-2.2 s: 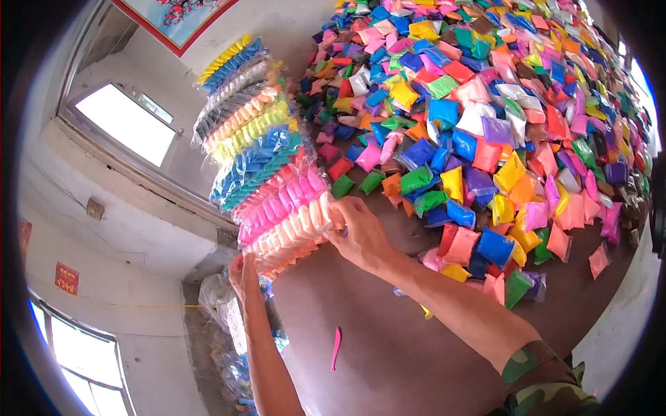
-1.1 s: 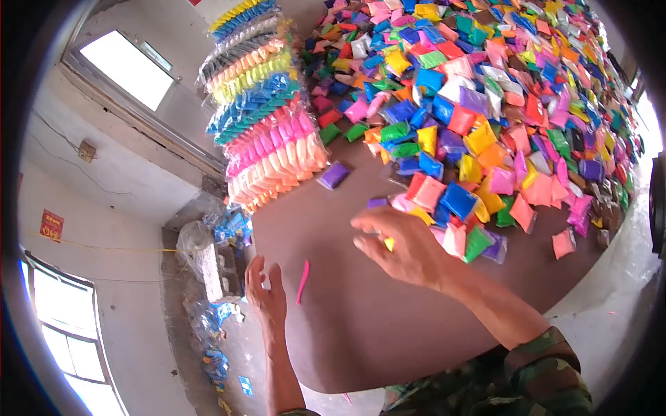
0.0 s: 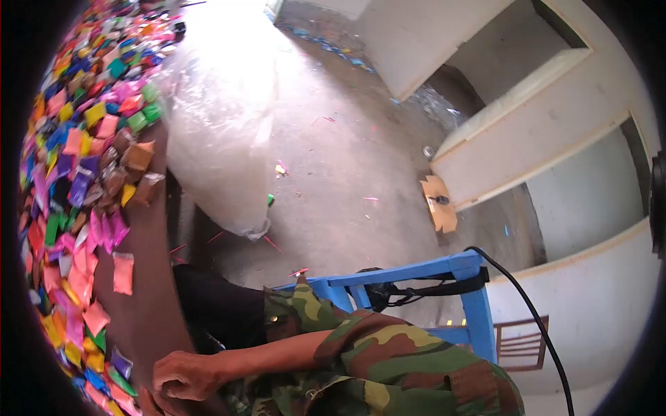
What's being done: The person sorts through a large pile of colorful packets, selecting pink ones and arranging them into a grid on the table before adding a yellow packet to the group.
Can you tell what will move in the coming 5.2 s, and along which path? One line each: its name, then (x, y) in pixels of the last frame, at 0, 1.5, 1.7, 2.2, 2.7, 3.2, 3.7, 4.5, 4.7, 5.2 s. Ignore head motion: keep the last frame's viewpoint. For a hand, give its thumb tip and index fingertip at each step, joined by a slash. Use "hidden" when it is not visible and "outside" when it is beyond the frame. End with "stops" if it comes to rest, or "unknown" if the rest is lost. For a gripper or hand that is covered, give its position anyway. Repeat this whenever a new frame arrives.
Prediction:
salmon pink packet: (122, 398) (122, 398) (122, 398) (122, 398) (122, 398) (122, 398) (122, 398) (121, 402) (132, 411) (147, 390)
left hand: (161, 392)/(150, 390) (187, 401)/(180, 391) outside unknown
right hand: (172, 394)/(168, 390) (574, 319)/(464, 362) unknown

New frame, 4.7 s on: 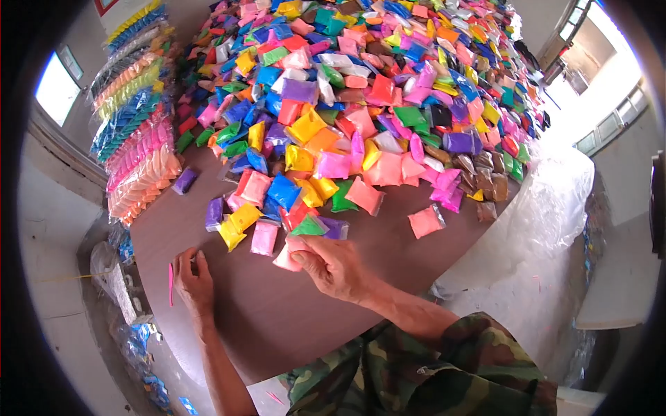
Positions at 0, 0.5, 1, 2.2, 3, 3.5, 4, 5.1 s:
salmon pink packet: (290, 255) (323, 270) (320, 276) (331, 281) (331, 288) (331, 292) (319, 293) (311, 296)
left hand: (199, 256)/(194, 250) (198, 255)/(193, 251) (306, 296)/(292, 279) (322, 294)/(319, 289) (327, 289)/(325, 283) (333, 298)/(327, 297) (320, 303)/(319, 297) (300, 289)/(302, 285)
right hand: (294, 258)/(298, 244) (332, 264)/(328, 255) (324, 277)/(324, 266) (329, 272)/(326, 268) (327, 276)/(330, 274) (325, 273)/(329, 273) (322, 284)/(324, 284) (313, 296)/(314, 284)

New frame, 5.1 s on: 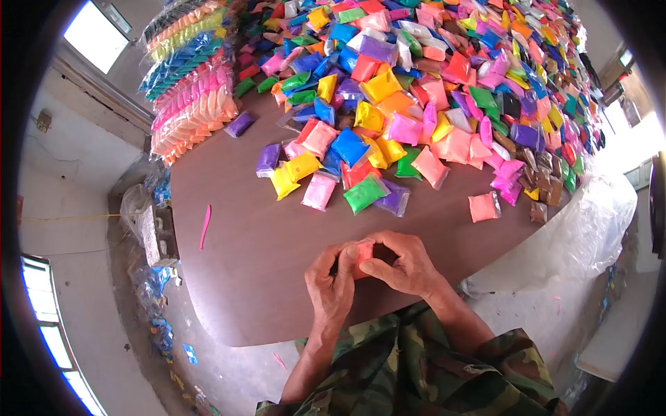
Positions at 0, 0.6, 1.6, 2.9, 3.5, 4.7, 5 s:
salmon pink packet: (362, 258) (366, 258) (338, 253) (270, 248) (266, 253) stops
salmon pink packet: (484, 207) (484, 207) (484, 207) (483, 207) (396, 259) (349, 278) (343, 280)
left hand: (350, 249)/(353, 246) (357, 251)/(361, 246) (336, 271)/(330, 258) (292, 276)/(270, 253) (400, 290)/(386, 267) (344, 291)/(340, 290) (330, 288)/(332, 285)
right hand: (363, 259)/(366, 246) (365, 262)/(368, 248) (363, 258)/(366, 244) (483, 225)/(493, 210) (420, 254)/(406, 250) (365, 278)/(360, 265) (354, 285)/(353, 278)

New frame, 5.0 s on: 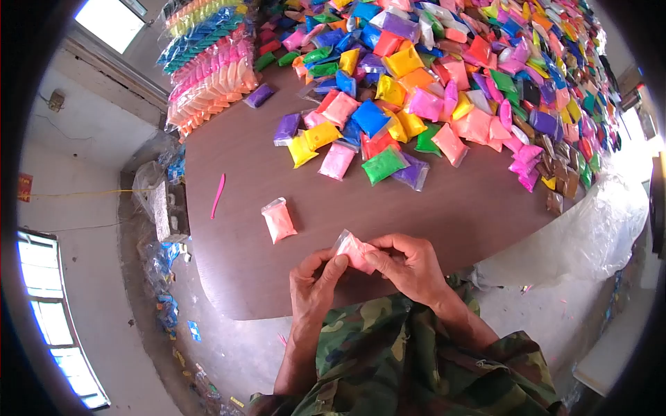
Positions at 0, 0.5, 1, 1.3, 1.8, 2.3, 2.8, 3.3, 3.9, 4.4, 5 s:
salmon pink packet: (356, 253) (274, 224) (279, 222) (278, 220) (276, 217) (279, 217) (282, 218) (280, 223) stops
salmon pink packet: (451, 145) (451, 145) (451, 145) (451, 145) (451, 145) (451, 145) (446, 141) (371, 272) (367, 293) (367, 308) (370, 298)
left hand: (342, 259)/(345, 256) (251, 219)/(258, 221) (260, 213)/(256, 205) (287, 231)/(269, 211) (279, 226)/(264, 211) (280, 227)/(270, 210) (282, 231)/(267, 211) (381, 282)/(374, 250) (372, 309)/(363, 301) (351, 332)/(352, 318) (360, 330)/(366, 311)
right hand: (369, 255)/(367, 249) (367, 259)/(364, 251) (367, 262)/(366, 252) (365, 263)/(365, 253) (366, 264)/(365, 253) (410, 227)/(412, 214) (453, 159)/(464, 140) (395, 274)/(385, 267) (381, 301)/(381, 290) (367, 332)/(360, 325) (368, 324)/(354, 308)

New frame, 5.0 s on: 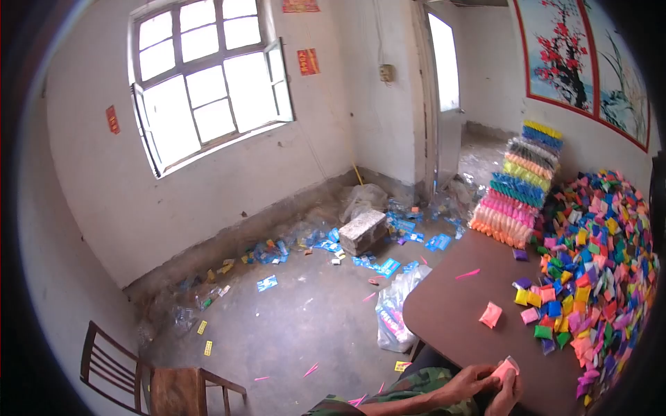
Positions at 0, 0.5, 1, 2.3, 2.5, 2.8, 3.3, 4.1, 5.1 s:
salmon pink packet: (506, 370) (502, 374) (498, 374) (496, 378) (494, 373) (497, 378) (490, 379) (496, 352) (504, 321)
left hand: (497, 376)/(499, 374) (499, 380)/(497, 379) (498, 380)/(494, 383) (497, 391)/(500, 381) (501, 389)/(501, 384) (499, 388)/(492, 392) (495, 370)/(492, 370) (482, 351)/(479, 353) (465, 339)/(464, 339)
right hand: (511, 370)/(506, 363) (508, 372)/(506, 364) (509, 373)/(507, 366) (515, 374)/(509, 365) (512, 375)/(506, 367) (516, 377)/(509, 370) (501, 376)/(501, 368) (503, 354)/(501, 353) (516, 326)/(520, 325)

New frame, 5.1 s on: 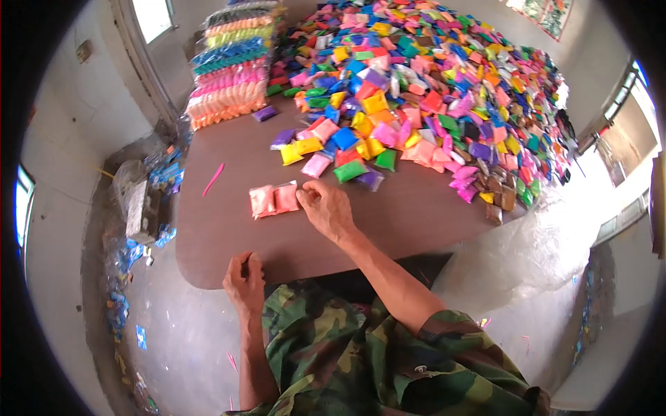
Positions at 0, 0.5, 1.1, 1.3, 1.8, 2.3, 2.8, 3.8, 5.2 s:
salmon pink packet: (420, 152) (420, 152) (414, 153) (410, 174) (319, 266) (320, 272) (311, 276) (317, 258) (287, 192)
left hand: (252, 257)/(254, 256) (255, 255)/(255, 255) (256, 256)/(255, 257) (255, 256)/(255, 257) (308, 258)/(311, 260) (292, 260)/(308, 270) (285, 269)/(297, 283) (261, 264)/(275, 262) (238, 263)/(242, 261)
right hand: (302, 193)/(309, 188) (433, 183)/(439, 176) (421, 162)/(424, 152) (417, 183)/(420, 174) (333, 262)/(326, 258) (328, 266)/(323, 267) (328, 269)/(321, 282) (324, 260)/(318, 250) (287, 192)/(298, 193)

